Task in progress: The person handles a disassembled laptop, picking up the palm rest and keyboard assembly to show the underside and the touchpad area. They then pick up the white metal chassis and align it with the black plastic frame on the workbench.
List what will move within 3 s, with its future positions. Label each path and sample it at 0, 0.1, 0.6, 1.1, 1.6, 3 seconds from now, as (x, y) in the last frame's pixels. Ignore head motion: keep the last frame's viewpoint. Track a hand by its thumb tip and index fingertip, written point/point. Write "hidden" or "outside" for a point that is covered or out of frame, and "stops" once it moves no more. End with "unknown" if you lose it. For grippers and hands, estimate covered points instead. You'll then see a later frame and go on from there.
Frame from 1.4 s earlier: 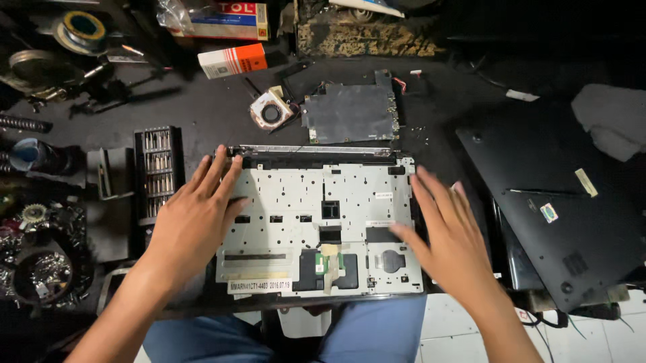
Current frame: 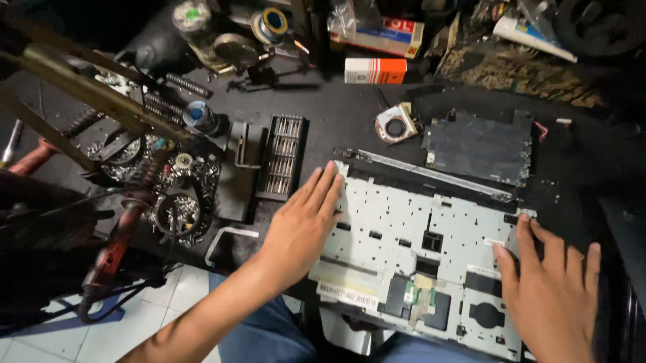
white metal laptop chassis plate: (421, 258) (421, 259) (422, 256) (422, 259) (421, 256) (414, 246)
left hand: (345, 216)/(341, 176) (346, 215)/(341, 173) (345, 209)/(341, 170) (348, 204)/(335, 164) (345, 200)/(337, 161) (348, 206)/(333, 161)
right hand: (497, 251)/(524, 221) (497, 251)/(524, 222) (497, 251)/(524, 221) (497, 254)/(524, 223) (496, 251)/(523, 223) (356, 191)/(339, 165)

